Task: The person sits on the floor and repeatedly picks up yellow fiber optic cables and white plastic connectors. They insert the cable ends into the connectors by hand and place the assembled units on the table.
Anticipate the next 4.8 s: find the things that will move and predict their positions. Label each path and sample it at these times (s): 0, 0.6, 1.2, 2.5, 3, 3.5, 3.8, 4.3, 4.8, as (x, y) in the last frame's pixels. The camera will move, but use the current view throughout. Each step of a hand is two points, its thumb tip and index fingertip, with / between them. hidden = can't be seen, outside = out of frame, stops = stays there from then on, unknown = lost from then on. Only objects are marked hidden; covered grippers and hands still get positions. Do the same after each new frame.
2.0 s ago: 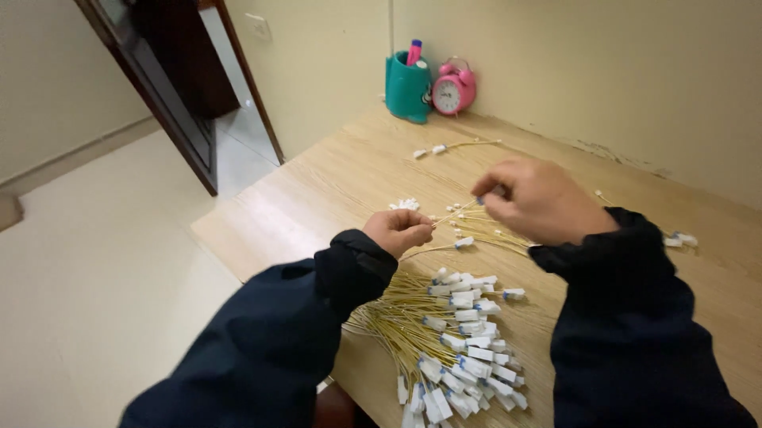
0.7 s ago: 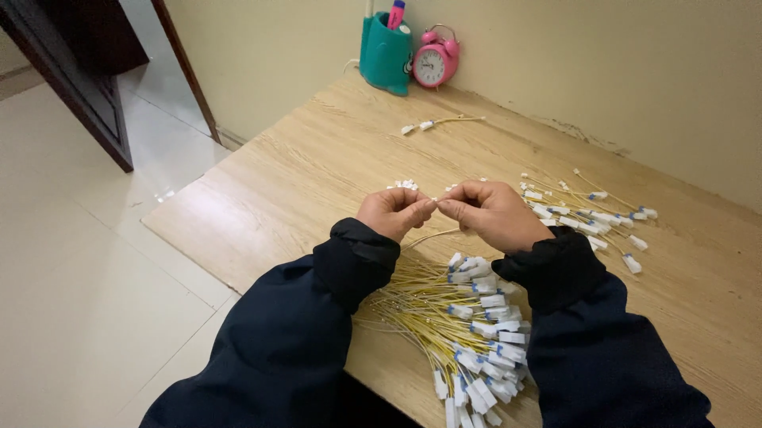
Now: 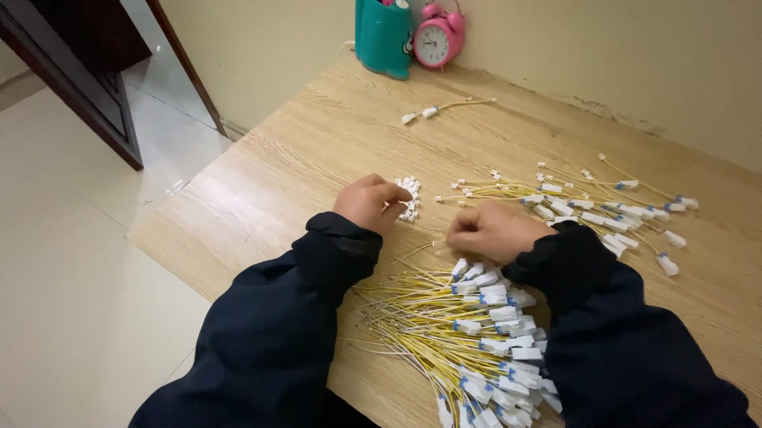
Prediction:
yellow cable with white and blue plug: (445, 243) (449, 230) (451, 211) (449, 201) stops
left hand: (403, 204)/(406, 195) (422, 217)/(418, 211) (425, 202)/(418, 199) (429, 190)/(434, 198) (430, 193)/(434, 200) (432, 193)/(434, 202) (436, 197)/(435, 205) (438, 200)/(437, 208) (424, 186)/(420, 193)
right hand: (444, 245)/(450, 248) (456, 233)/(453, 238) (456, 215)/(454, 216) (457, 198)/(451, 200) (456, 200)/(453, 203) (456, 203)/(456, 205) (456, 204)/(456, 208) (451, 204)/(449, 206) (445, 205)/(440, 209)

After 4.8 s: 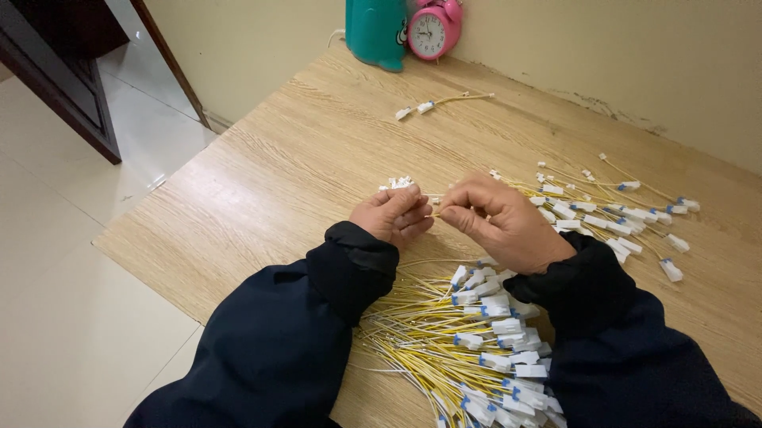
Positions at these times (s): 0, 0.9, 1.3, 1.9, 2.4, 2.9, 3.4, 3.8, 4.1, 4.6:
yellow cable with white and blue plug: (442, 207) (447, 203) (447, 203) (447, 202) (445, 203) (467, 213) (491, 224) stops
small white connector: (425, 197) (433, 202) (434, 202) (435, 201) (436, 201) (468, 218) stops
yellow cable with white and blue plug: (450, 260) (450, 260) (450, 260) (450, 260) (450, 260) (450, 260) (450, 260) (458, 262) (460, 259) (460, 234)
left hand: (418, 186)/(413, 194) (425, 198)/(422, 194) (426, 198)/(423, 193) (429, 200)/(425, 196) (429, 198)/(423, 193) (440, 219)/(436, 208) (448, 243)/(449, 230) (443, 262)/(437, 252) (445, 250)/(442, 233) (455, 238)/(458, 234)
right hand: (443, 210)/(437, 213) (447, 203)/(449, 207) (448, 201)/(452, 211) (449, 204)/(454, 211) (447, 203)/(448, 205) (472, 245)/(473, 241) (489, 259)/(489, 255) (496, 265)/(487, 256) (488, 246)/(487, 247) (481, 225)/(475, 225)

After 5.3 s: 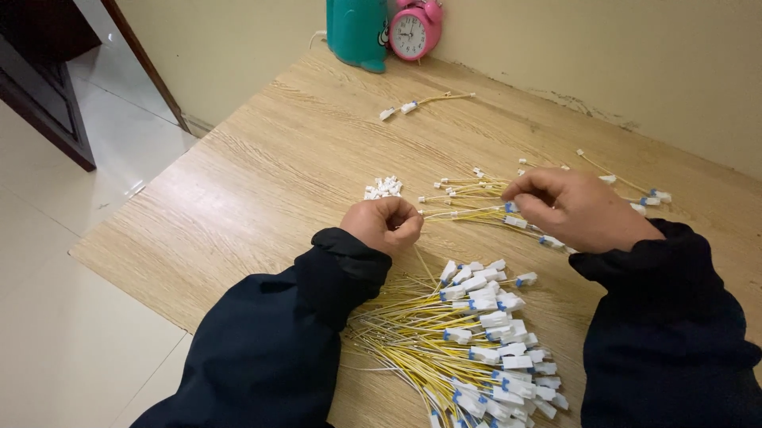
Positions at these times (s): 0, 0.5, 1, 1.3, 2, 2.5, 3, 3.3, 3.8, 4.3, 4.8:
yellow cable with white and blue plug: (462, 212) (436, 221) (445, 221) (447, 222) (436, 232) (440, 237) (458, 205) (426, 202) (423, 190) (428, 196) (442, 184)
left hand: (418, 221)/(413, 229) (426, 225)/(427, 223) (433, 235)/(428, 212) (434, 239)/(429, 212) (421, 240)/(410, 207) (377, 264)/(376, 254) (374, 226)/(372, 215) (414, 200)/(412, 194) (417, 196)/(414, 195) (407, 195)/(402, 195) (400, 186)/(402, 172)
right hand: (521, 202)/(506, 204) (441, 220)/(439, 224) (457, 217)/(457, 225) (458, 217)/(456, 223) (443, 228)/(446, 235) (443, 229)/(447, 233) (462, 206)/(464, 207) (437, 205)/(436, 209) (438, 189)/(438, 196) (437, 199)/(434, 201) (446, 192)/(444, 193)

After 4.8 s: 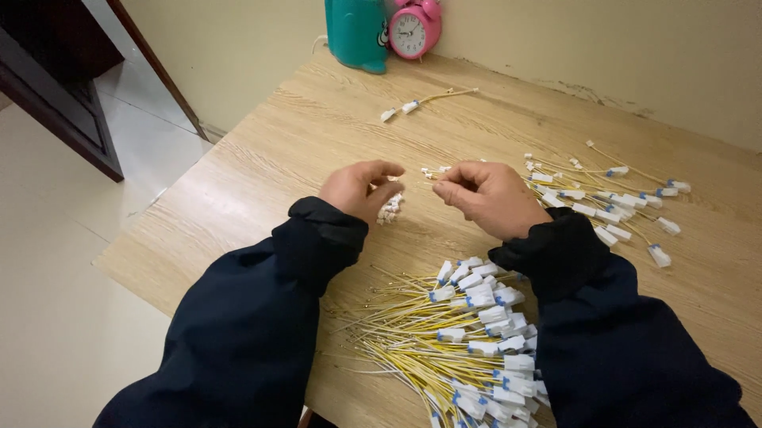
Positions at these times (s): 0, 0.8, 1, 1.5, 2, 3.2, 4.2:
left hand: (398, 186)/(400, 171) (399, 195)/(397, 193) (402, 192)/(401, 190) (411, 184)/(412, 178) stops

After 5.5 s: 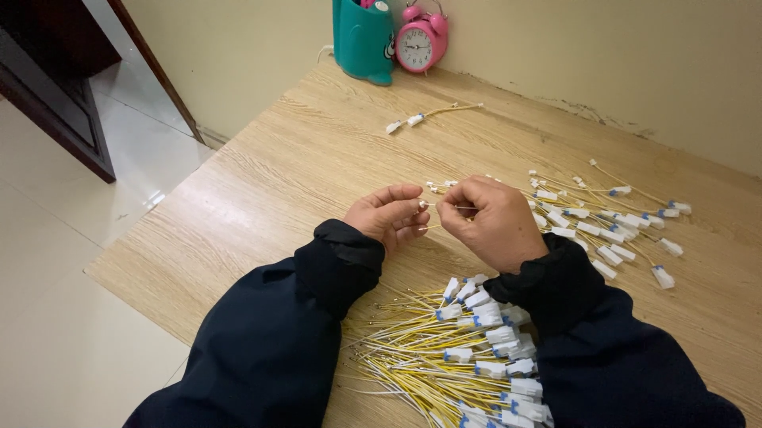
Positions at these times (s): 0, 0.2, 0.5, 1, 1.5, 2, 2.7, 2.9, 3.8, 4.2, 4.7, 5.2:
yellow cable with white and blue plug: (439, 210) (440, 211) (438, 213) (438, 211) (440, 204) (435, 201) (435, 201) (436, 202) (435, 203) (432, 202) (435, 203) (475, 203)
small white connector: (423, 204) (423, 205) (423, 205) (425, 205) (417, 198) (421, 202) (422, 203) (422, 203) (424, 202) (423, 200) (427, 203) (460, 200)
right hand: (444, 206)/(445, 207) (442, 208)/(444, 209) (438, 210)/(438, 210) (439, 205)/(440, 205) (426, 221)/(423, 213) (435, 205)/(438, 203) (438, 200)/(440, 203) (437, 200)/(441, 203) (435, 202)/(440, 208) (433, 204)/(435, 208) (433, 203)/(438, 210) (476, 209)/(485, 198)

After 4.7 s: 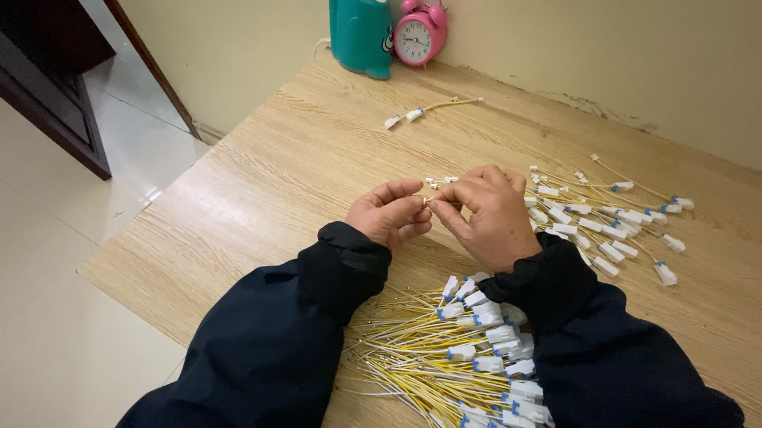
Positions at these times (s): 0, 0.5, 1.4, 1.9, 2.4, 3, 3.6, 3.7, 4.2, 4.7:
yellow cable with white and blue plug: (435, 200) (475, 199) (483, 218) hidden hidden hidden hidden hidden hidden hidden
small white connector: (426, 200) (459, 197) (457, 216) hidden hidden hidden hidden hidden hidden hidden
yellow cable with white and blue plug: hidden hidden (441, 282) (451, 220) (475, 205) (443, 212) stops
small white connector: hidden hidden hidden hidden (422, 233) (422, 233) (426, 218) (426, 215) (429, 202) (430, 201)
left hand: (421, 202)/(417, 188) (418, 197)/(415, 186) (425, 211)/(427, 204) (450, 226)/(452, 221) (429, 210)/(426, 212) (442, 216)/(440, 208) (427, 232)/(424, 224) (426, 218)/(427, 212) (431, 203)/(427, 190) (428, 203)/(430, 189)
right hand: (433, 200)/(438, 207) (476, 205)/(485, 194) (461, 254)/(457, 251) (468, 206)/(461, 204) (552, 193)/(545, 197) (445, 211)/(443, 215) (453, 215)/(451, 210) (455, 215)/(452, 208) (455, 212)/(451, 207) (455, 201)/(450, 204)

